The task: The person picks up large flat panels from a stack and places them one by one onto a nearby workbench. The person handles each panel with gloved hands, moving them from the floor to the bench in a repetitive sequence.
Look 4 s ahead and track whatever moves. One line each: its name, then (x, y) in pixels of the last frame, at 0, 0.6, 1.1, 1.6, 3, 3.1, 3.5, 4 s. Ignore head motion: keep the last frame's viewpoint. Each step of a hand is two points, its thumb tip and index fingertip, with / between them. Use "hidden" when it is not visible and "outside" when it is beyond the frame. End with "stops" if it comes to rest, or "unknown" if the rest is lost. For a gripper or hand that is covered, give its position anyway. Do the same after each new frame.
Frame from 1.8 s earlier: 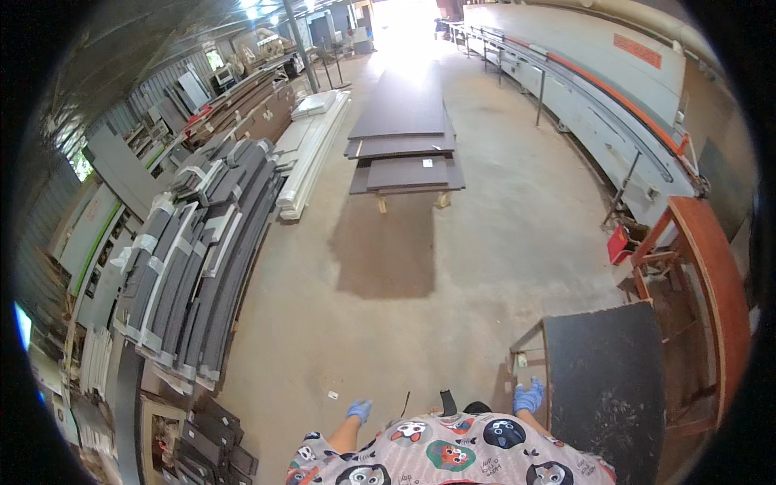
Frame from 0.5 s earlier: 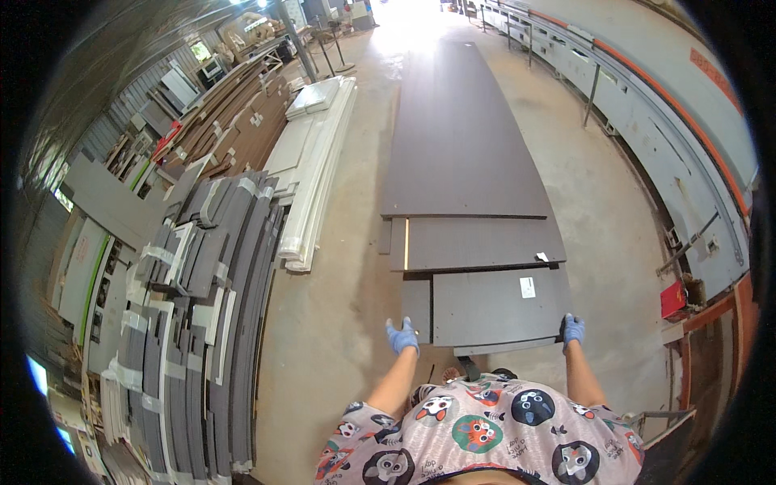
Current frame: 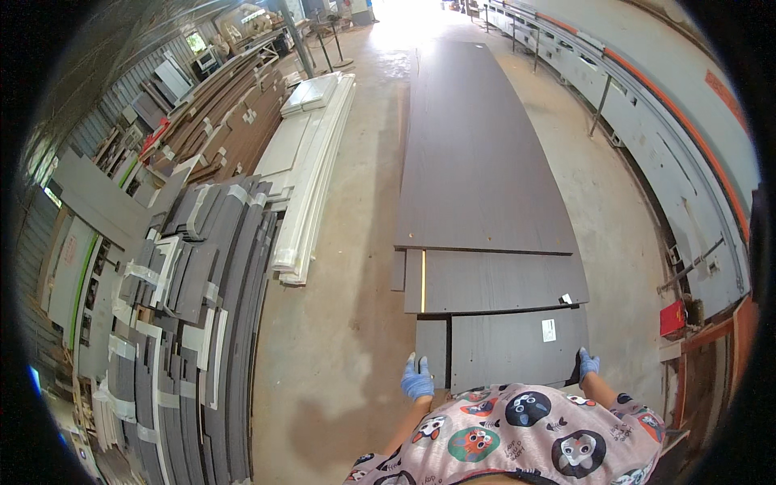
wheeled cart stacked with dark panels: (500, 342) (499, 332) (487, 303) (464, 239) (422, 99) (422, 92) (420, 77) (424, 61)
large dark brown panel: (475, 145) (474, 138) (461, 120) (440, 84) (408, 24) stops
large dark brown panel with tan stripe: (495, 279) (494, 266) (480, 238) (455, 179) (416, 69) (416, 64) (414, 54) (417, 44)
left hand: (425, 358)/(412, 355) (424, 349)/(412, 345) (416, 325)/(405, 322) (395, 269)/(386, 267) (382, 130)/(378, 135) (384, 121)/(380, 127) (392, 99)/(390, 104) (402, 80)/(400, 84)
right hand: (581, 348)/(588, 354) (582, 341)/(589, 352) (573, 320)/(581, 333) (547, 270)/(561, 286) (489, 135)/(495, 148) (487, 127)/(494, 140) (484, 104)/(488, 115) (479, 82)/(484, 90)

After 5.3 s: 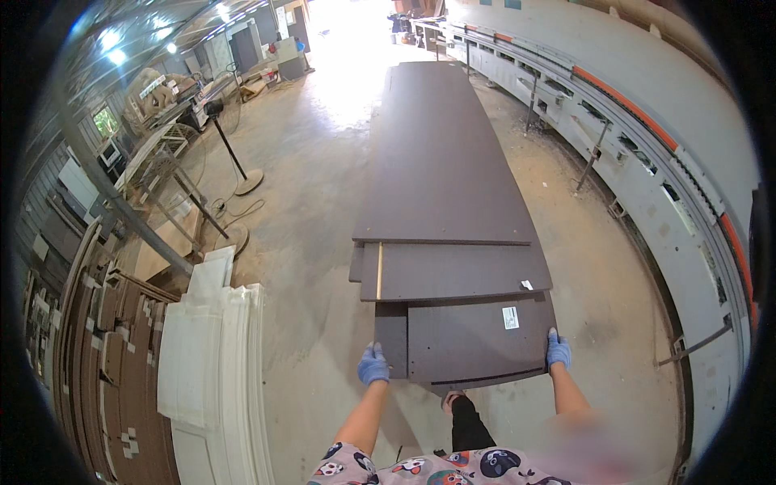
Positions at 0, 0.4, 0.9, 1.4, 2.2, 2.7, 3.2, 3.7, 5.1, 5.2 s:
wheeled cart stacked with dark panels: (461, 337) (447, 245) (429, 176) (416, 126) (413, 92) (414, 78) (412, 67) (411, 61) (412, 52) (412, 50)
large dark brown panel: (436, 152) (426, 103) (414, 80) (413, 63) (410, 47) (410, 40) (408, 35) (407, 32) stops
large dark brown panel with tan stripe: (453, 269) (437, 192) (422, 141) (416, 102) (413, 77) (412, 66) (410, 58) (408, 52) (411, 47) (411, 45)
left hand: (379, 343)/(371, 343) (376, 250)/(370, 255) (373, 180)/(369, 185) (373, 128)/(370, 135) (382, 94)/(380, 99) (385, 80)/(383, 83) (388, 69)/(386, 72) (388, 61)/(387, 65) (396, 57)/(397, 61) (397, 56)/(398, 60)
right hand: (552, 330)/(557, 339) (525, 244)/(532, 258) (491, 174)/(501, 188) (467, 124)/(476, 135) (451, 87)/(458, 95) (445, 76)/(451, 83) (440, 65)/(445, 70) (436, 60)/(440, 65) (433, 47)/(437, 49) (431, 45)/(435, 46)

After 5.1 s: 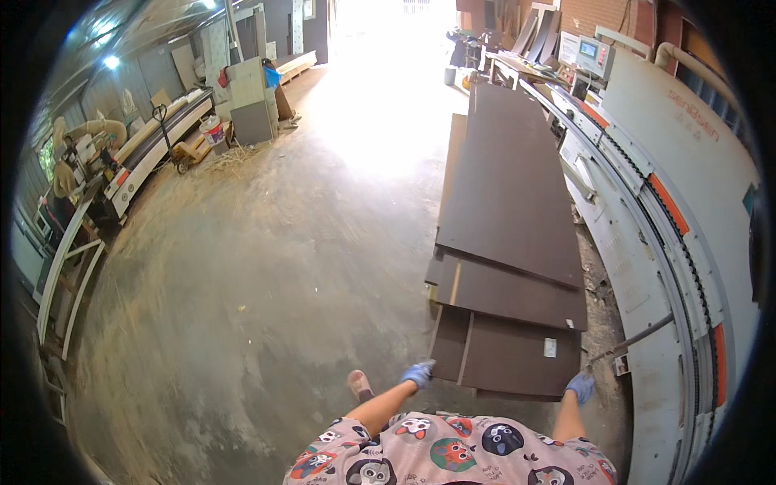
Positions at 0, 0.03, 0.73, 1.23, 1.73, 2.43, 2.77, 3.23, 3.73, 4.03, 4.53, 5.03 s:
wheeled cart stacked with dark panels: (503, 349) (508, 343) (495, 213) (495, 213) (495, 213) (495, 213) (495, 213) (495, 213) (495, 213) hidden hidden hidden
large dark brown panel: (512, 179) (516, 170) (522, 119) stops
large dark brown panel with tan stripe: (509, 291) (517, 284) (525, 297) stops
left hand: (435, 366)/(433, 368) (439, 363)/(437, 366) (340, 274)/(339, 282) (342, 234)/(338, 239) (356, 163)/(355, 166) (393, 141)/(391, 146) (404, 119)/(403, 123) (439, 99)/(438, 102) (448, 98)/(446, 100) (480, 91)/(480, 92) (532, 91)/(538, 89) (546, 96)/(551, 95)
right hand: (583, 369)/(587, 377) (584, 361)/(591, 366) (484, 213)/(501, 212) (475, 163)/(489, 164) (483, 144)/(496, 148) unknown

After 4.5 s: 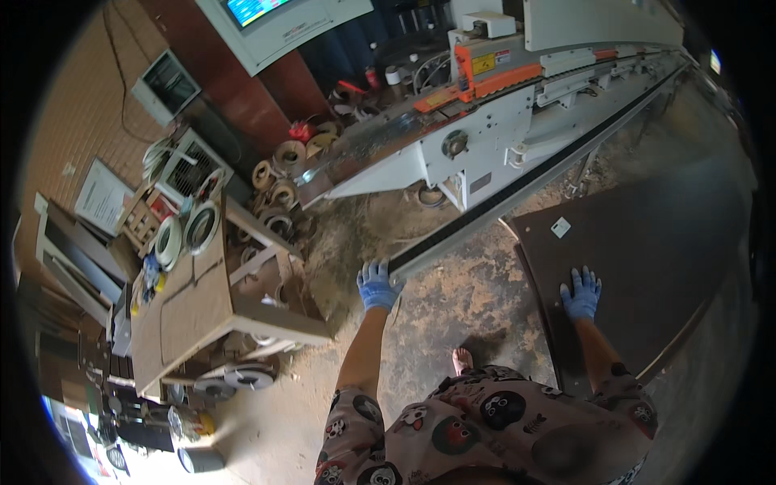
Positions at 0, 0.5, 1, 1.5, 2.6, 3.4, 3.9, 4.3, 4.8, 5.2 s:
wheeled cart stacked with dark panels: hidden hidden (547, 319) (551, 320) (646, 267) stops
large dark brown panel: (655, 249) (655, 249) (658, 261) (659, 258) (571, 315) (421, 356) (349, 367) (410, 365) (431, 341) (380, 299)
left hand: (403, 281)/(385, 258) (381, 235)/(365, 220) (373, 214)/(356, 198) (389, 241)/(373, 224) (428, 404)/(435, 402) (239, 413)/(245, 408) (220, 366)/(207, 354) (308, 297)/(300, 278) (332, 264)/(326, 260) (259, 250)/(257, 249)
right hand: (567, 286)/(579, 271) (578, 296)/(591, 287) (581, 392)/(595, 404) (588, 383)/(585, 388) (427, 438)/(427, 431) (521, 435)/(509, 420) (370, 447)/(357, 438) (438, 456)/(434, 440) (523, 434)/(512, 418) (456, 398)/(447, 385)

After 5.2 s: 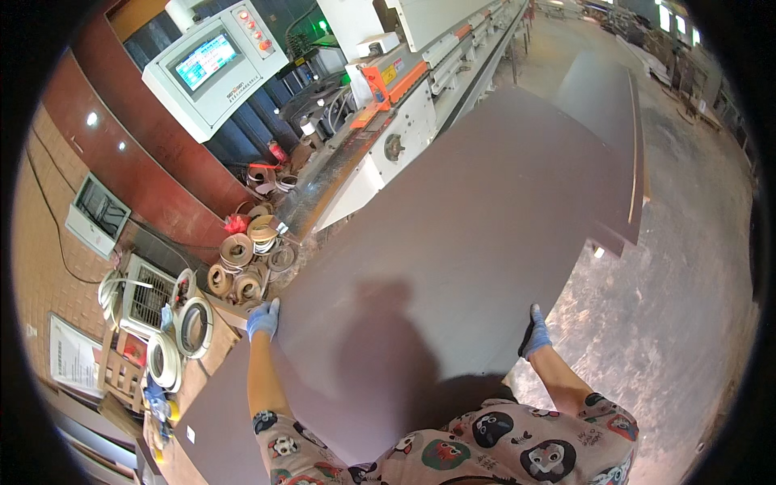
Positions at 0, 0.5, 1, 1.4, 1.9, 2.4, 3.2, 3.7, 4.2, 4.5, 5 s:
large dark brown panel: (412, 285) (367, 302) (333, 319) (331, 307) (330, 284) (329, 276) (343, 261) (374, 203) (399, 169) stops
large dark brown panel with tan stripe: (600, 109) (600, 109) (600, 109) (600, 109) (600, 109) (600, 109) (600, 109) (600, 109) (622, 100) stops
left hand: (277, 300)/(271, 306) (234, 355)/(232, 361) (328, 421)/(312, 398) (354, 424)/(338, 404) (341, 419)/(328, 391) (353, 402)/(343, 374) (382, 348)/(373, 317) (405, 293)/(393, 266) (498, 230)/(488, 210) (507, 182)/(499, 170) (506, 187)/(497, 179)
right hand: (533, 303)/(516, 307) (447, 323)/(439, 327) (399, 316)/(392, 325) (417, 260)/(412, 268) (407, 252)/(402, 261) (420, 238)/(414, 247) (523, 298)/(515, 300) (619, 316)/(613, 317) (626, 245)/(627, 253) (624, 238)/(627, 251) (632, 239)/(630, 253)

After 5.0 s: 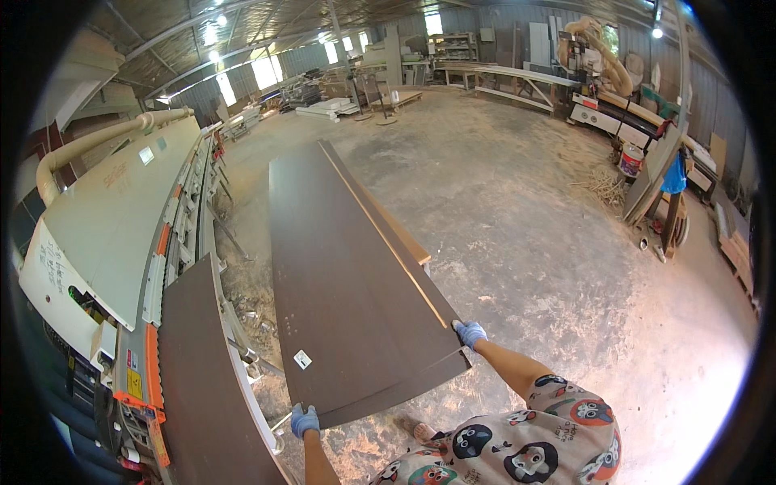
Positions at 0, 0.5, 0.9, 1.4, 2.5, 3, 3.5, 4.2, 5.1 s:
large dark brown panel with tan stripe: (346, 267) (356, 306) (354, 323) (354, 365) outside outside (405, 469) outside outside
left hand: (314, 408)/(299, 405) (346, 476)/(325, 482) (489, 455)/(485, 449) outside unknown
right hand: (454, 323)/(462, 328) (494, 392)/(496, 396) (473, 370)/(462, 376) (486, 418)/(475, 427) outside outside (478, 361)/(469, 370) (477, 467)/(462, 475) outside

